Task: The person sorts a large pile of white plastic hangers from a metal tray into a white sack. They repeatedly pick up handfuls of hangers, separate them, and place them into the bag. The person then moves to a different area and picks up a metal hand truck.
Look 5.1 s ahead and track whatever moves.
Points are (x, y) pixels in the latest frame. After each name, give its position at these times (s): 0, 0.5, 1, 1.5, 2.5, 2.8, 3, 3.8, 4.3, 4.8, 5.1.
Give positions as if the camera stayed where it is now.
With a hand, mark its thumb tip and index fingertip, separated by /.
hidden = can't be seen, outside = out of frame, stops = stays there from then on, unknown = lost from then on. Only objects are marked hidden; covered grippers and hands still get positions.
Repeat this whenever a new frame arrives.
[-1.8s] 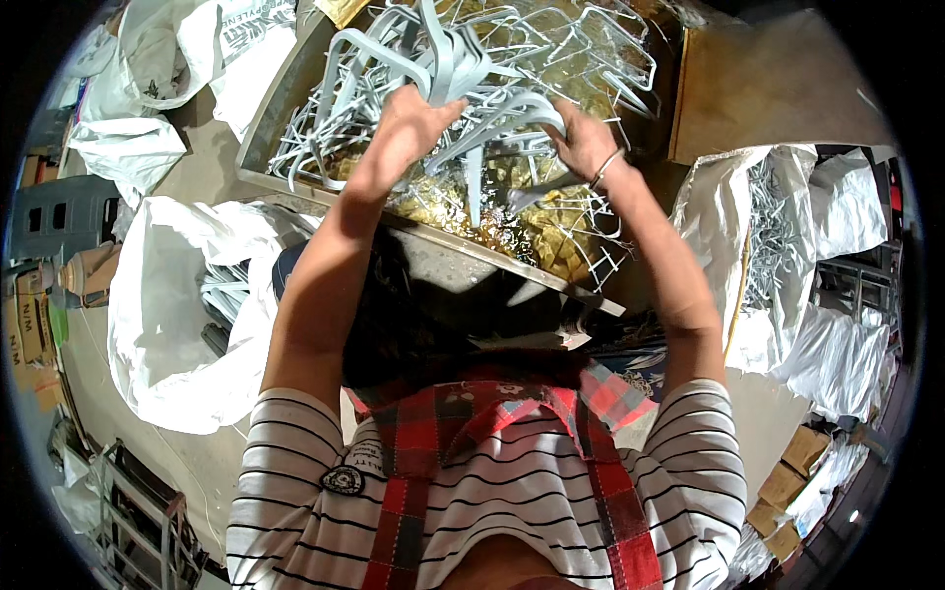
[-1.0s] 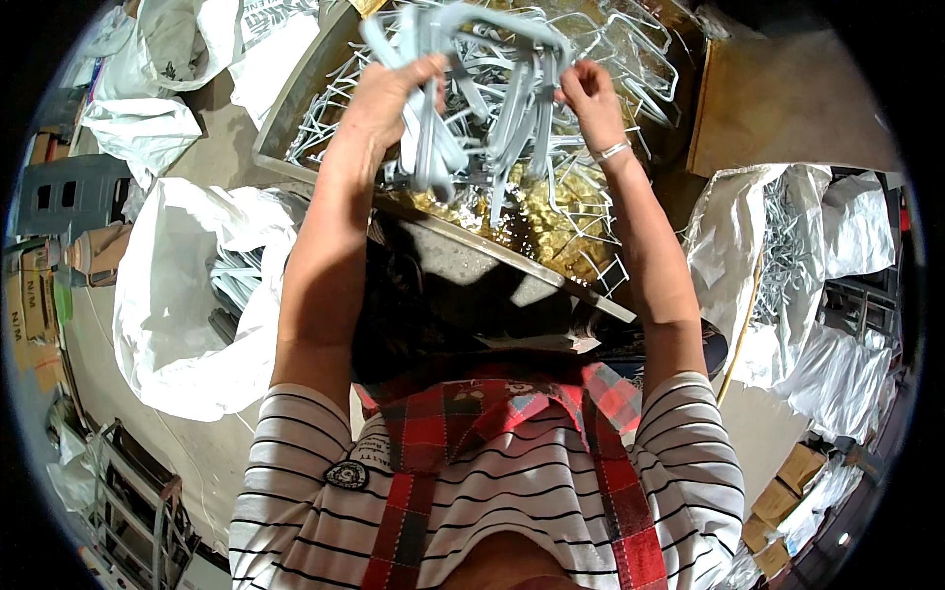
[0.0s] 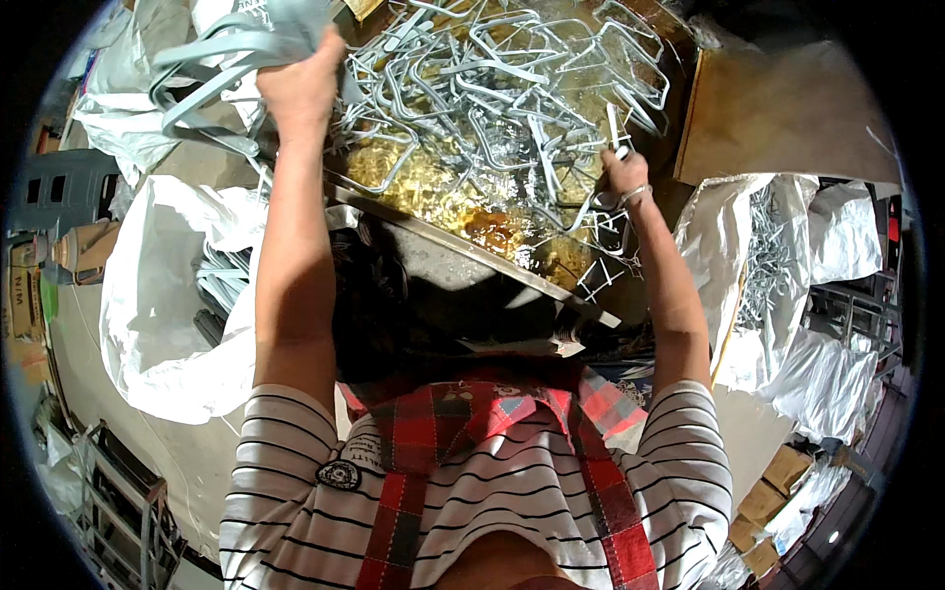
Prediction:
bundle of grey-white plastic hangers: (251, 59) (437, 124) (482, 117) (446, 97) (408, 74) (394, 77) (429, 76) (508, 132) (492, 144) (497, 157) (480, 153)
left hand: (335, 30)/(315, 33) (485, 115)/(477, 124) (520, 146)/(519, 121) (468, 83)/(471, 79) (364, 40)/(380, 36) (357, 41)/(373, 37) (466, 78)/(458, 63) (530, 190)/(540, 162) (515, 123)/(507, 122) (464, 80)/(497, 108) (491, 101)/(494, 94)
right hand: (605, 152)/(610, 162) (648, 117)/(648, 120) (548, 126)/(526, 117) (554, 143)/(548, 163) (445, 202)/(441, 163) (598, 160)/(589, 166) (576, 165)/(611, 119) (558, 109)/(544, 110) (579, 137)/(566, 140) (536, 254)/(523, 237) (523, 267)/(521, 237)

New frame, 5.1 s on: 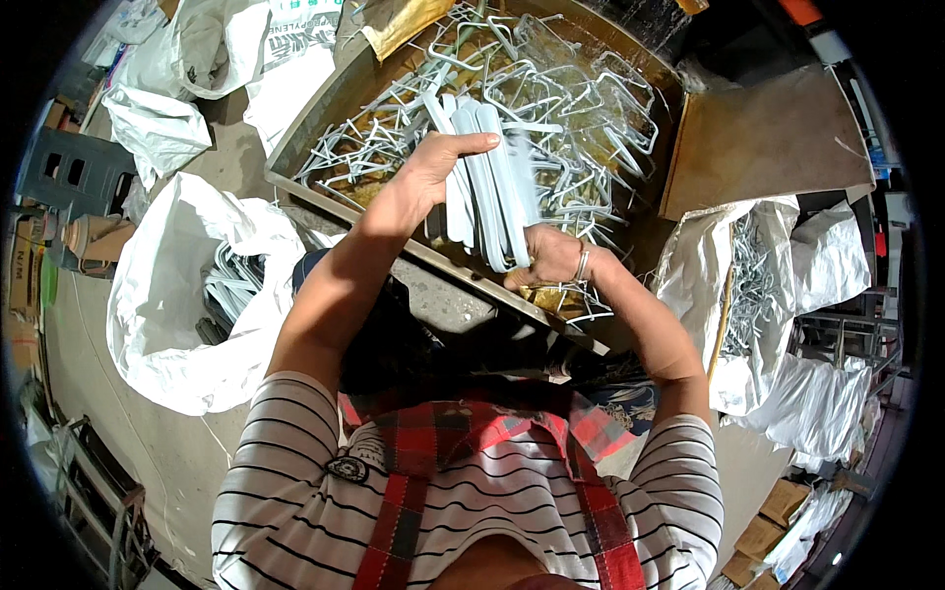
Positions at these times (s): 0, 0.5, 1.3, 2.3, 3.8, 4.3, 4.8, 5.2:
bundle of grey-white plastic hangers: (481, 184) (466, 182) (143, 227) (231, 300) hidden hidden hidden hidden
bundle of grey-white plastic hangers: hidden hidden hidden hidden (508, 199) (533, 145) (453, 105) (465, 105)
left hand: (492, 138)/(495, 133) (434, 130)/(476, 123) (129, 272)/(104, 262) (211, 269)/(202, 282) (511, 173)/(513, 187) (538, 180)/(530, 184) (469, 83)/(469, 109) (494, 104)/(492, 111)
right hand: (517, 289)/(515, 263) (506, 178)/(483, 182) (268, 240)/(296, 188) (356, 198)/(365, 167) (529, 253)/(535, 207) (567, 213)/(563, 204) (604, 204)/(615, 211) (599, 201)/(603, 200)

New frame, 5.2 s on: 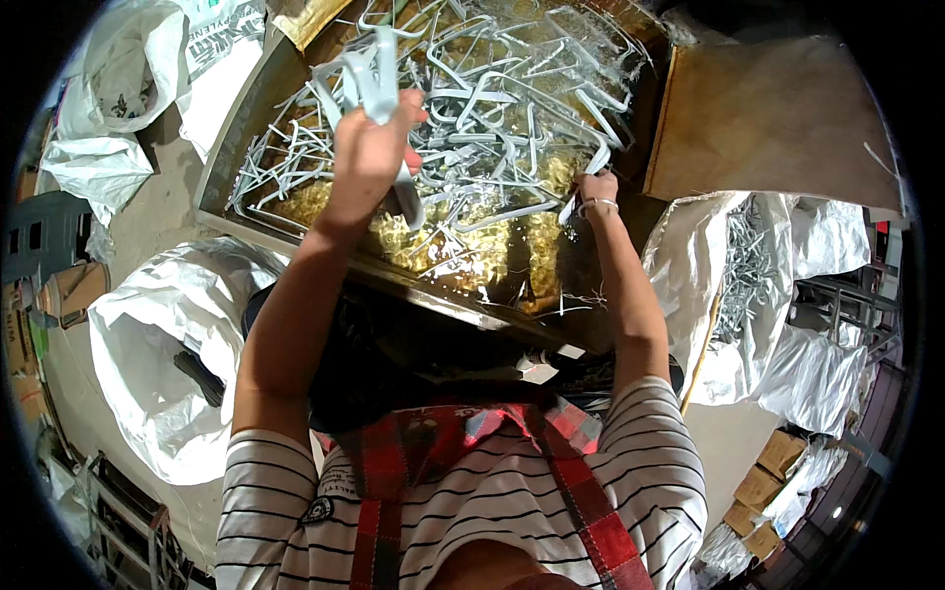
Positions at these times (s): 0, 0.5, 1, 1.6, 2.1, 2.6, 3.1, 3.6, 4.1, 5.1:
bundle of grey-white plastic hangers: (376, 111) (506, 156) (457, 159) (443, 146) (457, 159) (402, 135) (329, 122) (266, 127) (324, 117) (418, 175)
left hand: (412, 105)/(415, 110) (523, 195)/(527, 138) (480, 166)/(473, 148) (441, 121)/(450, 116) (453, 139)/(459, 145) (380, 91)/(386, 103) (318, 87)/(325, 87) (253, 89)/(265, 90) (367, 102)/(367, 104) (432, 154)/(447, 152)
right hand: (574, 175)/(578, 173) (614, 229)/(610, 204) (602, 155)/(590, 136) (616, 169)/(601, 178) (576, 145)/(561, 146) (524, 207)/(521, 213) (499, 235)/(494, 187) (502, 230)/(497, 213) (563, 199)/(572, 180) (503, 243)/(514, 223)

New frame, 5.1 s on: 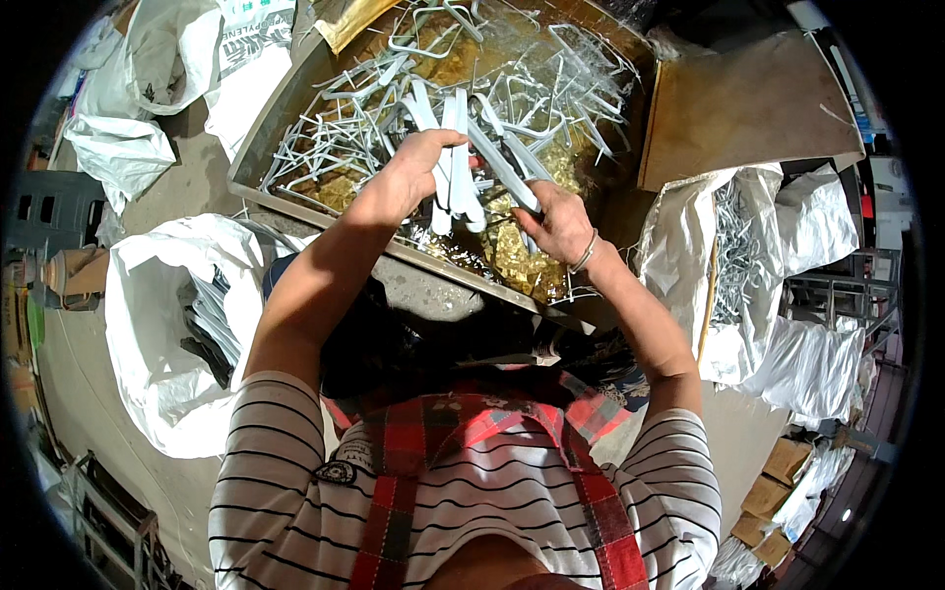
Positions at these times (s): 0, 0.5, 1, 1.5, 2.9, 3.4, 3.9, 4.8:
bundle of grey-white plastic hangers: (447, 155) (406, 73) (433, 84) (432, 108) (359, 101) (424, 131) (357, 94) (492, 152)
left hand: (461, 136)/(472, 137) (468, 122)/(464, 99) (443, 99)/(438, 90) (395, 63)/(402, 60) (391, 76)/(390, 78) (447, 108)/(451, 104) (381, 69)/(372, 57) (518, 161)/(521, 134)
right hand: (522, 210)/(530, 193) (566, 187)/(566, 172) (448, 216)/(432, 158) (368, 458)/(349, 448) (590, 90)/(582, 97) (488, 113)/(482, 105) (468, 178)/(501, 145) (558, 136)/(552, 108)

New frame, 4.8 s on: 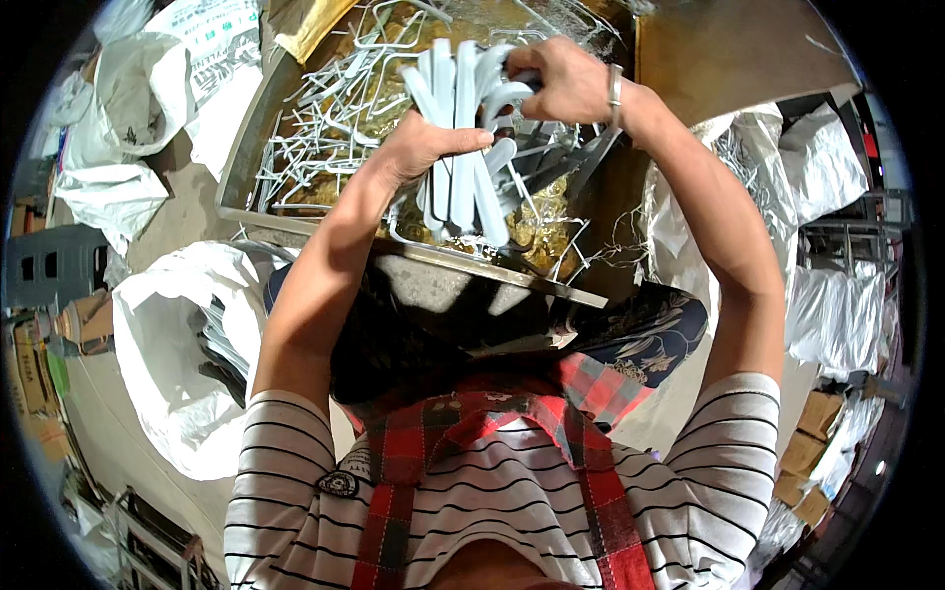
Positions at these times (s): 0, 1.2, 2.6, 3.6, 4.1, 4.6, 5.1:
bundle of grey-white plastic hangers: (461, 133) (403, 105) (388, 90) (322, 82) (381, 88) (386, 82) (398, 84)
left hand: (488, 137)/(489, 109) (443, 115)/(435, 96) (349, 57)/(366, 54) (311, 51)/(308, 46) (313, 63)/(328, 60) (303, 72)/(322, 70) (340, 78)/(358, 74)
right hand: (527, 104)/(516, 76) (540, 116)/(535, 103) (476, 163)/(473, 125) (488, 194)/(487, 125) (472, 185)/(476, 176) (483, 131)/(488, 107) (420, 125)/(420, 121)

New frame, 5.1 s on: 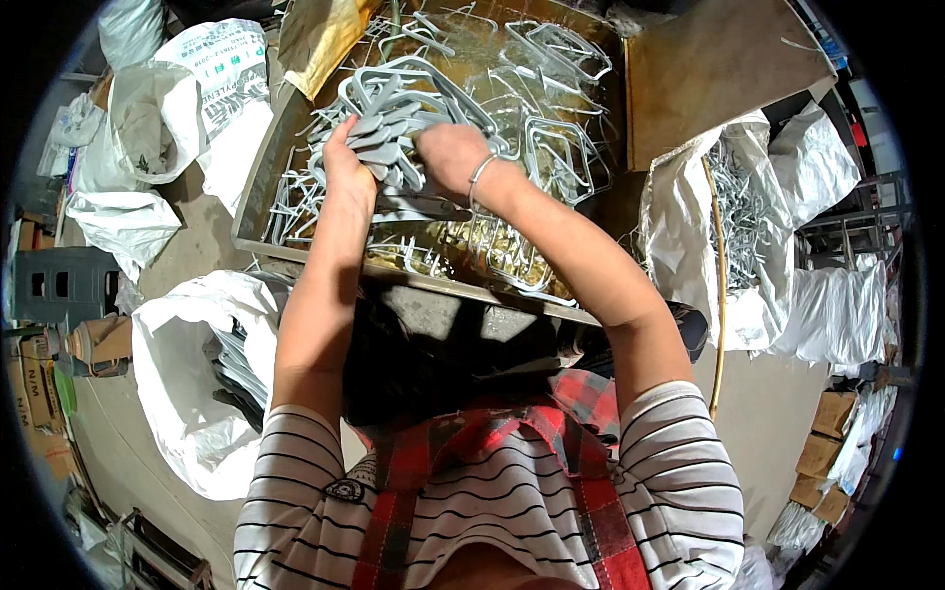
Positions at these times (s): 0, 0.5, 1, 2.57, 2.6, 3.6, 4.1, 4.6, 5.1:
bundle of grey-white plastic hangers: (406, 121) (415, 119) (436, 145) (455, 214) (456, 220) (388, 234) (207, 298) (267, 393) (253, 370)
white woven sack: (210, 381) (210, 381) (210, 381) (210, 381) (210, 381) (210, 381) (210, 381) (220, 385) (204, 399)
left hand: (352, 115)/(369, 111) (341, 112)/(360, 107) (352, 107)/(377, 104) (411, 162)/(477, 173) (411, 163)/(479, 171) (288, 220)/(349, 174) (143, 380)/(145, 328) (248, 465)/(233, 456) (212, 477)/(198, 461)
right hand: (428, 159)/(427, 155) (437, 154)/(438, 154) (444, 199)/(450, 192) (511, 276)/(508, 274) (514, 280)/(510, 278) (455, 219)/(429, 203) (258, 256)/(254, 246) (247, 367)/(252, 343) (247, 376)/(244, 342)

